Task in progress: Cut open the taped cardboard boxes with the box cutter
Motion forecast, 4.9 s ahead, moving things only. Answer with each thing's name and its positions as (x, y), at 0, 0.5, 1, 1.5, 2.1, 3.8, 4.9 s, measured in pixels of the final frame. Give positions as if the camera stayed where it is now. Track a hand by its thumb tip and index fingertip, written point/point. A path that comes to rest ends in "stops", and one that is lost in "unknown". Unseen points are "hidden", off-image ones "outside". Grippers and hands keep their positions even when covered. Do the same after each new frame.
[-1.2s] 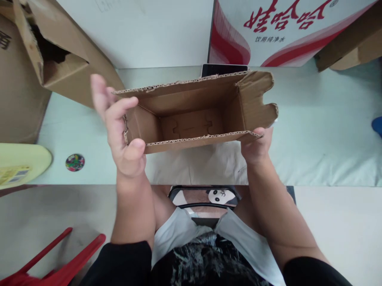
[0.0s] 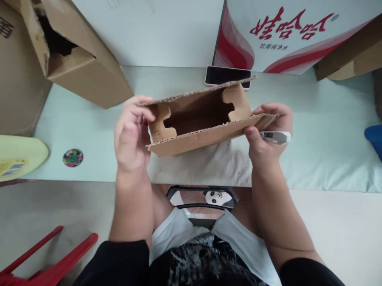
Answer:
small brown cardboard box: (201, 118) (205, 121) (204, 114) (208, 93) (214, 103) (228, 109) (224, 109)
white box cutter: (276, 137) (280, 123) (273, 126) (261, 123) (260, 127) (312, 152) (272, 146)
left hand: (138, 128)/(145, 127) (174, 129)/(169, 124) (186, 155)/(176, 114) (169, 114)/(180, 122) (188, 127)/(184, 129) (231, 167)/(248, 155) (226, 168)/(250, 160)
right hand: (246, 130)/(256, 111) (252, 114)/(260, 111) (263, 113)/(251, 108) (240, 119)/(239, 102) (245, 116)/(238, 109) (267, 120)/(260, 115) (240, 123)/(236, 114)

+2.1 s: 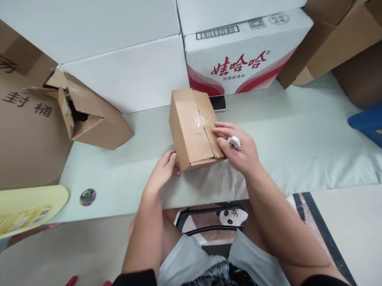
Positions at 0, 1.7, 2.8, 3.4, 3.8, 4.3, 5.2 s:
small brown cardboard box: (196, 130) (204, 135) (201, 135) (202, 134) (194, 134) (195, 134) (183, 133)
white box cutter: (234, 143) (268, 161) (242, 159) (276, 146) (246, 137) (229, 132) (217, 155)
left hand: (180, 152)/(179, 153) (218, 183)/(227, 170) (214, 184)/(230, 174) (210, 177)/(216, 169) (193, 172)/(195, 168) (180, 163)/(185, 166) (170, 160)/(164, 143)
right hand: (218, 137)/(212, 133) (226, 142)/(224, 137) (212, 145)/(208, 138) (254, 140)/(253, 139) (234, 134)/(234, 127) (229, 133)/(225, 121) (215, 135)/(203, 122)

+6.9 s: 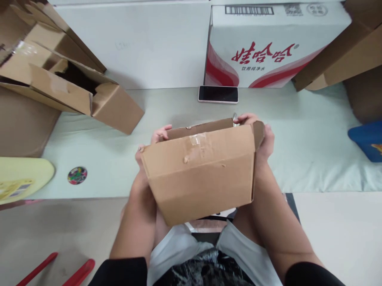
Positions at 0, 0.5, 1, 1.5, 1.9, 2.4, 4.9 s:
small brown cardboard box: (202, 168) (211, 197) (218, 166) (182, 138) (191, 134) (186, 128) (176, 129)

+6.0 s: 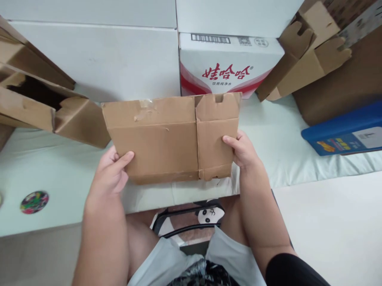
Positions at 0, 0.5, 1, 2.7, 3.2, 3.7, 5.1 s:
small brown cardboard box: (173, 137) (163, 142) (357, 81) hidden (294, 73) (304, 63) (280, 89)
left hand: (135, 153)/(129, 143) (123, 155)/(112, 149) (119, 147)/(119, 156) (138, 146)/(137, 153) (143, 148)/(144, 156) (147, 149)/(147, 158) (131, 150)/(131, 158)
right hand: (221, 137)/(217, 132) (215, 155)/(212, 144) (368, 158)/(377, 131) unknown

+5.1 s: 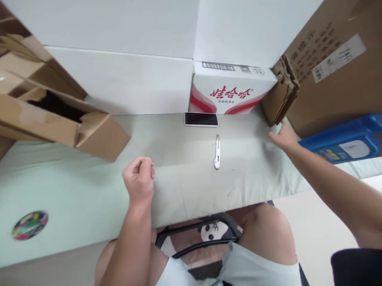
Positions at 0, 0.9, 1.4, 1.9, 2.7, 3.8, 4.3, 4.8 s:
small brown cardboard box: (66, 126) (81, 116) (188, 166) (206, 160) (207, 157) (211, 140) (200, 155) (201, 154)
left hand: (150, 160)/(150, 169) (43, 195)/(60, 213) (129, 173)/(143, 160) (168, 157)/(180, 155) (196, 192)/(192, 162) (188, 169)/(190, 170) (190, 178)/(188, 157) (195, 179)/(198, 162)
right hand: (265, 133)/(268, 124) (91, 139)/(91, 128) (224, 175)/(221, 178) (235, 162)/(235, 151) (239, 153)/(234, 145) (242, 160)/(227, 138) (221, 165)/(211, 149) (226, 156)/(226, 147)

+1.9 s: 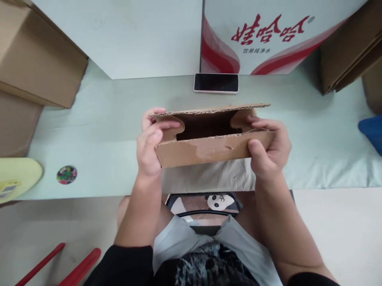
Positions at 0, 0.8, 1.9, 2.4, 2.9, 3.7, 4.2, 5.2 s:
white box cutter: (231, 122) (231, 122) (231, 122) (231, 122) (231, 122) (237, 119) (288, 124) (302, 148)
small brown cardboard box: (210, 137) (212, 133) (221, 112) (205, 130) (207, 129) (206, 129) stops
left hand: (154, 130)/(175, 129) (192, 171)/(188, 137) (186, 146)/(192, 146) (184, 157)/(185, 131) (190, 158)/(197, 138) stops
right hand: (246, 142)/(250, 128) (254, 130)/(249, 120) (255, 141)/(242, 109) (226, 144)/(217, 123) (238, 134)/(241, 122) (237, 137)/(236, 128) (295, 121)/(287, 118) (381, 114)/(301, 129)

